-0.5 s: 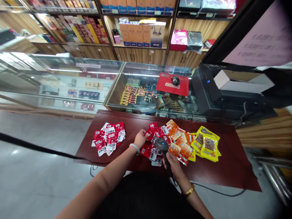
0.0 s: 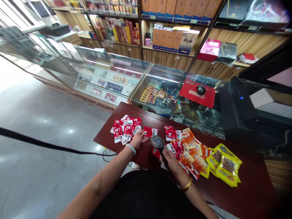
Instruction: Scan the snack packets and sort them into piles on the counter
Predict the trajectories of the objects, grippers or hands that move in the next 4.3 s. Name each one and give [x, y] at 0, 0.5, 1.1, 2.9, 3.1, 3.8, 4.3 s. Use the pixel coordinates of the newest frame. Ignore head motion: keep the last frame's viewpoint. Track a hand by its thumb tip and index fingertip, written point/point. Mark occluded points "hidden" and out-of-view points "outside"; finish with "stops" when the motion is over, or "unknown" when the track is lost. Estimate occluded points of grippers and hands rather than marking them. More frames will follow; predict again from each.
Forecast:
black handheld barcode scanner: [157, 143] [147, 143] [160, 144] [157, 146] [165, 147] [184, 147] [162, 142]
red and white snack packet: [150, 132] [142, 132] [119, 124] hidden hidden hidden hidden
red and white snack packet: [168, 133] [168, 133] [168, 133] [168, 133] [168, 133] [172, 133] [151, 141]
left hand: [146, 131]/[146, 131] [137, 133]/[138, 132] [126, 126]/[124, 123] [145, 136]/[143, 135] unknown
right hand: [163, 150]/[160, 152] [152, 149]/[150, 150] [165, 152]/[163, 156] [162, 154]/[159, 156] [170, 155]/[167, 160] [189, 155]/[185, 161] [168, 150]/[165, 153]

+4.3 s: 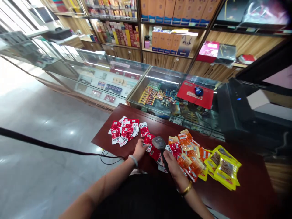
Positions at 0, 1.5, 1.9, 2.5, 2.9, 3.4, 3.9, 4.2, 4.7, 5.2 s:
black handheld barcode scanner: [159, 144] [151, 150] [148, 149] [179, 150] [168, 149] [148, 143] [165, 148] [182, 150] [178, 150] [151, 143]
red and white snack packet: [148, 142] [149, 140] [132, 128] hidden hidden hidden hidden hidden hidden hidden
red and white snack packet: hidden hidden hidden [160, 154] [154, 146] [141, 142] [137, 128] hidden hidden hidden
red and white snack packet: hidden hidden hidden hidden hidden hidden hidden [168, 149] [164, 143] [141, 142]
left hand: [147, 144]/[144, 142] [143, 137]/[144, 138] [134, 135]/[135, 132] [163, 156]/[158, 149] [156, 149]/[151, 146] [142, 143]/[138, 141] [141, 135]/[140, 132] [168, 147]/[167, 143] [161, 144]/[161, 144] [142, 141]/[141, 142]
right hand: [164, 152]/[162, 156] [156, 156]/[153, 156] [153, 156]/[151, 155] [183, 159]/[180, 166] [173, 157]/[171, 164] [153, 148]/[150, 148] [169, 156]/[167, 161] [186, 160]/[183, 164] [182, 159]/[179, 165] [155, 149]/[153, 151]

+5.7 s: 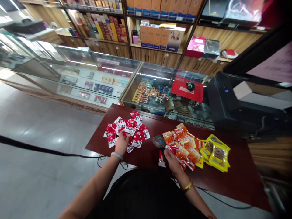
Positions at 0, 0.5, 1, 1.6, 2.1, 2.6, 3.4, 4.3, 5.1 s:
black handheld barcode scanner: [159, 143] [190, 147] [185, 144] [161, 141] [167, 146] [178, 148] [154, 145] [185, 144] [168, 135]
red and white snack packet: [173, 149] [174, 150] [169, 142] [144, 139] [125, 133] hidden hidden hidden hidden
orange snack packet: [168, 137] [168, 137] [168, 137] [168, 137] [168, 137] [168, 137] [168, 137] [171, 136] [154, 126]
left hand: [130, 134]/[125, 131] [170, 153]/[168, 144] [163, 146]/[161, 143] [145, 140]/[141, 140] [130, 136]/[124, 133] [164, 163]/[163, 151] unknown
right hand: [164, 150]/[162, 154] [194, 155]/[190, 162] [191, 151]/[189, 157] [167, 148]/[165, 150] [173, 153]/[171, 159] [184, 157]/[181, 162] [161, 151]/[157, 150] [189, 152]/[186, 157] [174, 141]/[169, 141]

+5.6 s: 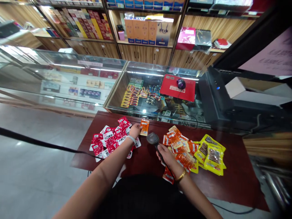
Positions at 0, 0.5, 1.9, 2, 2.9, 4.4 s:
black handheld barcode scanner: [153, 140] [171, 148] [154, 143] [156, 146] [177, 155] [174, 150]
orange snack packet: hidden hidden [143, 138] [141, 135] [144, 129] [144, 129]
orange snack packet: hidden hidden [169, 142] [169, 142] [174, 140] [143, 134]
left hand: [142, 127]/[142, 127] [158, 132]/[159, 126] [141, 141]/[139, 139] [140, 139]/[137, 137] [167, 144]/[167, 140] [163, 136]/[160, 131]
right hand: [158, 145]/[155, 147] [176, 156]/[172, 159] [159, 151]/[158, 154] [162, 153]/[160, 156] [183, 165]/[178, 166] [180, 160]/[177, 164]

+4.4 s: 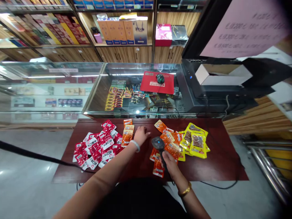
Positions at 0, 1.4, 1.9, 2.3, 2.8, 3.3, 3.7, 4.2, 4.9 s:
black handheld barcode scanner: [158, 144] [130, 149] [151, 152] [168, 152] [165, 153] [138, 152] [134, 160] [150, 162] [168, 165]
orange snack packet: [161, 127] [129, 149] [127, 144] stops
orange snack packet: hidden hidden [160, 144] [165, 139] [157, 138] [133, 156] [122, 159] [122, 154] [124, 164]
left hand: [149, 133]/[146, 128] [124, 140]/[126, 144] [125, 133]/[125, 130] [164, 143]/[161, 137] [154, 141]/[152, 139] [134, 156]/[132, 156] [123, 160]/[121, 157] [133, 160]/[131, 157] [160, 172]/[157, 168]
right hand: [163, 152]/[161, 157] [136, 155]/[135, 157] [157, 160]/[154, 161] [172, 162]/[169, 165] [170, 161]/[167, 165] [144, 160]/[144, 162] [139, 168]/[140, 169] [154, 174]/[155, 178] [176, 175]/[175, 179]

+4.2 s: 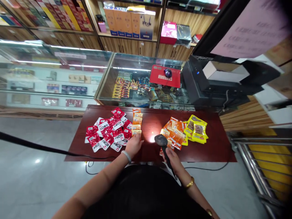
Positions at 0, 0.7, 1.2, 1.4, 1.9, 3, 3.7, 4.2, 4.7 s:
black handheld barcode scanner: [161, 141] [176, 144] [158, 143] [150, 143] [147, 139] [168, 138] [172, 138] [154, 140] [153, 138]
orange snack packet: [136, 134] [138, 141] stops
orange snack packet: hidden [163, 140] [150, 145] [144, 144] [134, 132] [138, 133] stops
orange snack packet: hidden hidden [162, 142] [162, 142] [162, 142] [162, 142] [167, 148] [148, 128] [137, 125]
left hand: [143, 141]/[141, 139] [166, 153]/[163, 150] [147, 149]/[145, 150] [142, 148]/[141, 150] [132, 136]/[131, 138] [156, 139]/[156, 135] [160, 147]/[160, 146] [143, 131]/[143, 135] [133, 126]/[134, 129]
right hand: [166, 149]/[165, 154] [184, 150]/[182, 155] [165, 149]/[161, 148] [157, 147]/[153, 147] [152, 145]/[150, 144] [173, 145]/[170, 147] [176, 145]/[174, 149] [162, 146]/[157, 145] [159, 144]/[156, 144]

